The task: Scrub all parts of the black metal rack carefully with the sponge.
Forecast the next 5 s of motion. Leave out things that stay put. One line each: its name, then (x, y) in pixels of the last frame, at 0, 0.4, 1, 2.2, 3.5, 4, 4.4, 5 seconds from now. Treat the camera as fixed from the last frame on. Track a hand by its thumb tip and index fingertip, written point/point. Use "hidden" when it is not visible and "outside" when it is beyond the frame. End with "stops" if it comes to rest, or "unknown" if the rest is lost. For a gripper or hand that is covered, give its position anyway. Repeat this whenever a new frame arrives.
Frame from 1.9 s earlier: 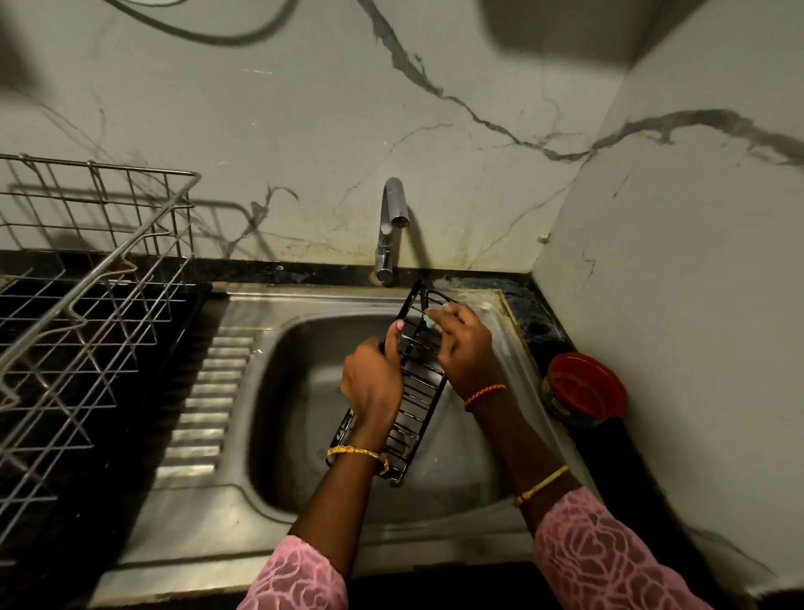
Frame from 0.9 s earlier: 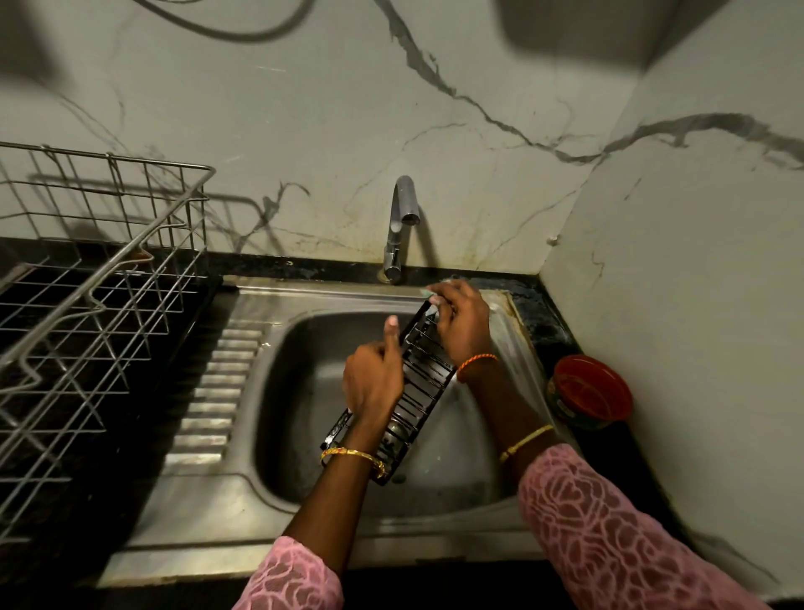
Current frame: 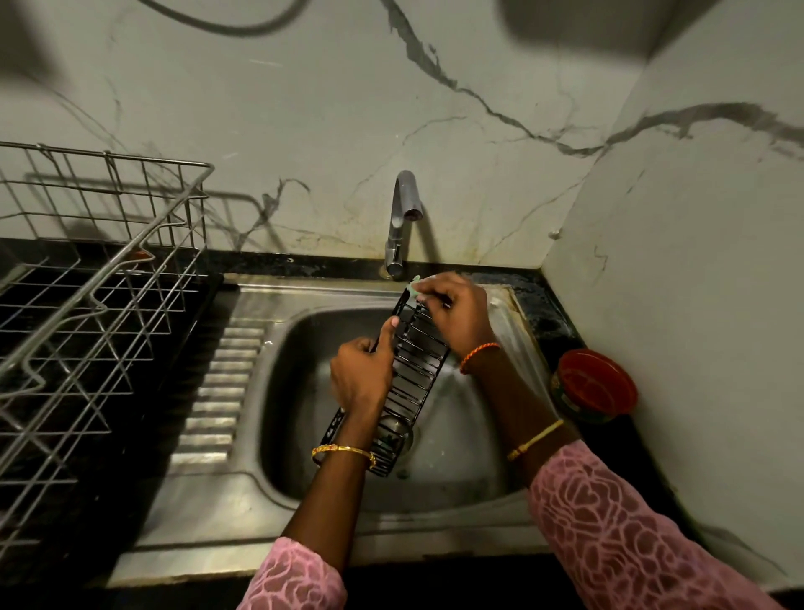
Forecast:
black metal wire rack: (398, 380) (408, 380) (402, 375) (394, 366) (424, 368) (406, 356) (398, 381) (405, 381)
small green sponge: (417, 288) (463, 311) (451, 315) (435, 300) (469, 339) (472, 329) (436, 296) (419, 292)
left hand: (392, 316)/(385, 361) (404, 318)/(392, 359) (393, 308)/(378, 357) (367, 306)/(377, 354) (358, 277)/(369, 286) (327, 297)/(358, 322) (330, 316)/(346, 358) (337, 314)/(355, 356)
right hand: (427, 295)/(420, 286) (464, 318)/(462, 309) (457, 312)/(454, 300) (435, 304)/(429, 293) (474, 337)/(469, 337) (484, 316)/(477, 320) (436, 299)/(432, 292) (415, 297)/(411, 286)

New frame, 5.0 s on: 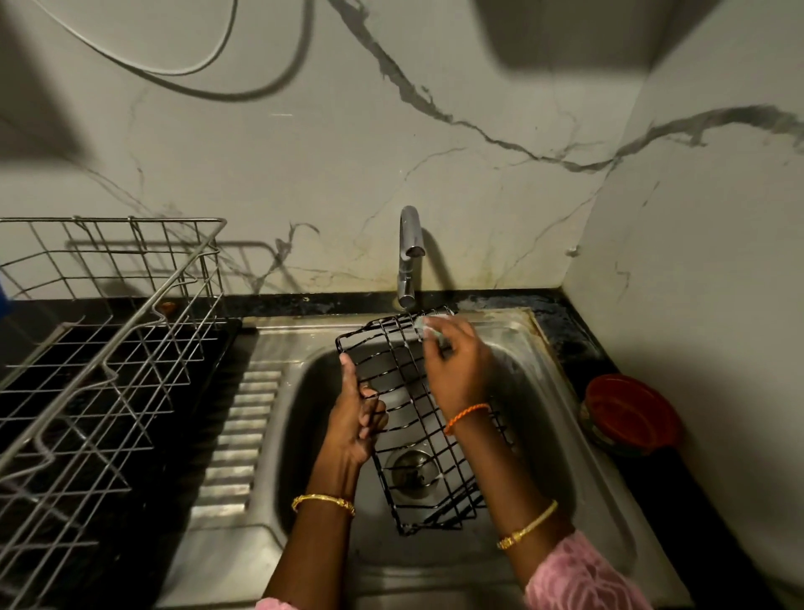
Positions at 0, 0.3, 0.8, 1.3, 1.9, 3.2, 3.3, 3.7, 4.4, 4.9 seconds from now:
black metal wire rack: (418, 421) (416, 411) (418, 392) (417, 421) (413, 425) (419, 421) (420, 426) (420, 426) (425, 428) (427, 434)
small green sponge: (426, 328) (431, 310) (405, 308) (414, 320) (444, 347) (394, 387) (394, 381) (396, 373) (437, 426) (414, 378)
left hand: (345, 355)/(365, 398) (350, 347)/(365, 390) (355, 329)/(368, 379) (354, 349)/(370, 392) (334, 365)/(358, 398) (328, 365)/(363, 394) (333, 367)/(370, 392) (331, 368)/(364, 396) (333, 381)/(365, 410) (343, 378)/(376, 407)
right hand: (423, 334)/(418, 322) (441, 311)/(431, 298) (431, 321)/(404, 305) (426, 336)/(407, 319) (456, 352)/(441, 334) (414, 400)/(389, 384) (415, 389)/(389, 374) (412, 383)/(388, 370) (454, 448)/(428, 426) (417, 372)/(409, 366)

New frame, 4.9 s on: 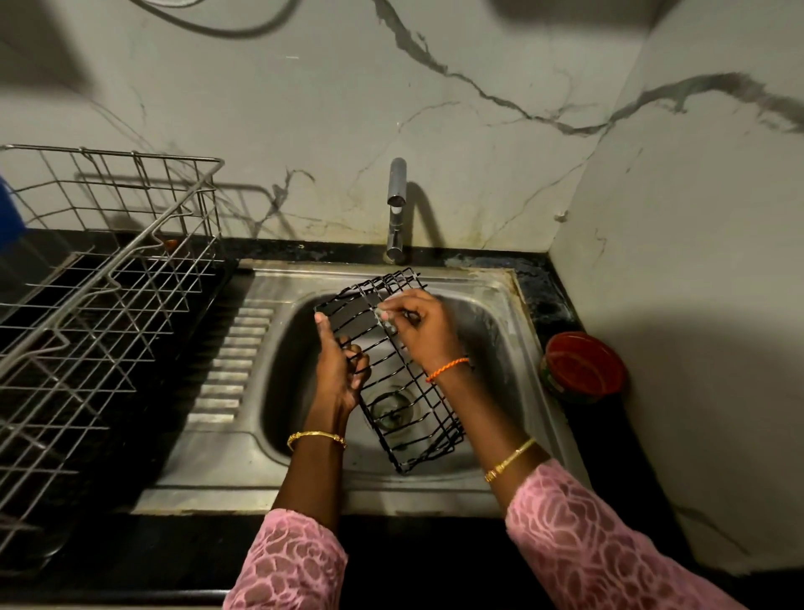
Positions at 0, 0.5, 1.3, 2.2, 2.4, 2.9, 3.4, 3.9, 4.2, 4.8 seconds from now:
black metal wire rack: (394, 367) (390, 369) (397, 374) (384, 376) (374, 376) (385, 382) (387, 377) (388, 374) (390, 374) (395, 375)
small green sponge: (384, 317) (401, 346) (409, 361) (447, 423) (408, 376) (370, 288) (385, 320) (416, 356) (418, 353) (459, 412)
left hand: (323, 313)/(351, 342) (316, 317)/(348, 345) (323, 313)/(359, 337) (292, 334)/(327, 346) (292, 334)/(333, 353) (306, 328)/(337, 356) (306, 327)/(338, 361) (314, 323)/(341, 358) stops
right hand: (388, 311)/(381, 305) (407, 346)/(394, 336) (422, 372)/(417, 362) (450, 432)/(443, 422) (421, 379)/(411, 372) (375, 297)/(365, 289) (390, 323)/(380, 315) (426, 369)/(414, 359) (425, 356)/(414, 349) (469, 418)/(454, 413)

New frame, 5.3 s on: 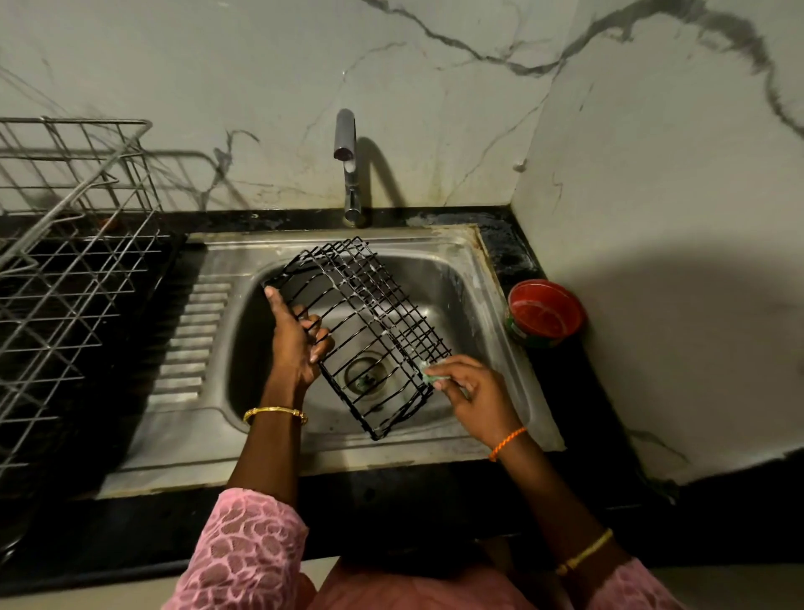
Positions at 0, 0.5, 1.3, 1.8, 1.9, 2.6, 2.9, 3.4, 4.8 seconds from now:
black metal wire rack: (362, 335) (345, 335) (361, 321) (379, 320) (382, 323) (377, 330) (377, 330) (382, 330) (335, 307)
small green sponge: (430, 374) (419, 359) (411, 313) (363, 221) (382, 259) (443, 341) (429, 323) (464, 369) (373, 262)
left hand: (272, 285)/(310, 310) (254, 298)/(293, 325) (266, 277)/(301, 307) (289, 263)/(321, 297) (287, 273)/(321, 303) (287, 295)/(320, 324) (290, 291)/(323, 321) (286, 294)/(318, 324) (238, 253)/(273, 284)
right hand: (439, 381)/(424, 370) (422, 360)/(411, 355) (414, 317)/(401, 313) (371, 229)/(363, 219) (382, 262)/(376, 250) (445, 347)/(435, 340) (431, 327)/(421, 320) (463, 375)/(456, 366) (375, 272)/(374, 261)

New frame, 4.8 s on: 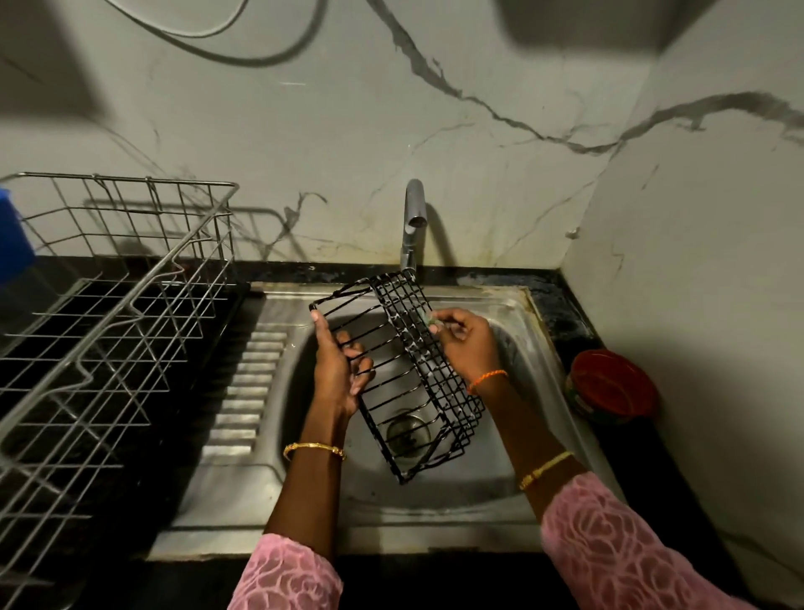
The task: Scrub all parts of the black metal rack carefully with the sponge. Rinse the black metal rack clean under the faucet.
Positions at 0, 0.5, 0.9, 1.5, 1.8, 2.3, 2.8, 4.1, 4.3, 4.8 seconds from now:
black metal wire rack: (402, 370) (389, 357) (382, 355) (401, 371) (400, 374) (394, 368) (384, 371) (374, 349) (374, 348) (390, 364)
small green sponge: (436, 325) (443, 343) (484, 397) (412, 267) (438, 319) (426, 292) (438, 340) (468, 402) (455, 425) (514, 388)
left hand: (314, 311)/(343, 342) (303, 303)/(334, 335) (287, 310)/(319, 339) (326, 299)/(344, 342) (320, 312)/(344, 345) (308, 305)/(335, 339) (302, 308)/(329, 343) (288, 305)/(323, 331) (299, 301)/(330, 332) (373, 285)/(385, 332)
right hand: (438, 335)/(436, 323) (444, 345)/(439, 336) (482, 396)/(479, 386) (423, 272)/(414, 262) (448, 333)/(444, 323) (431, 293)/(425, 283) (443, 339)/(440, 332) (459, 409)/(457, 402) (449, 426)/(451, 416) (526, 395)/(525, 387)

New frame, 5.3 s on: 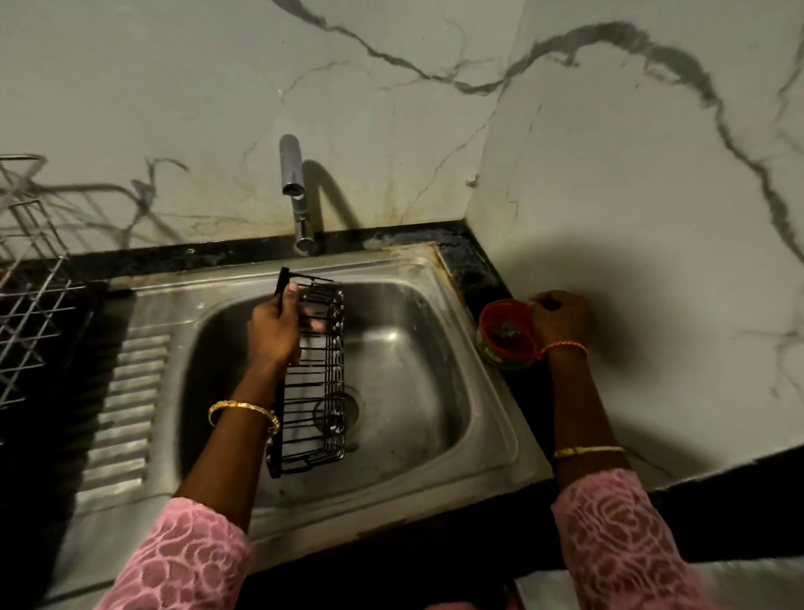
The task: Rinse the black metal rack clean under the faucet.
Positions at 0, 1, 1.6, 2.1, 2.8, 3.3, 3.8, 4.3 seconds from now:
black metal wire rack: (309, 374) (316, 363) (326, 361) (339, 366) (332, 360) (322, 358) (326, 333) (338, 311)
left hand: (291, 282)/(309, 311) (256, 289)/(287, 313) (265, 291)/(297, 313) (269, 292)/(313, 312) (282, 279)/(314, 308) (286, 276)/(301, 325) (245, 274)/(279, 303) (251, 261)/(277, 294)
right hand: (533, 306)/(532, 301) (298, 227)/(301, 236) (291, 241)/(292, 244) (299, 278)/(289, 282) (356, 289)/(354, 334) (348, 261)/(336, 283) (339, 251)/(326, 271) (341, 234)/(347, 246)

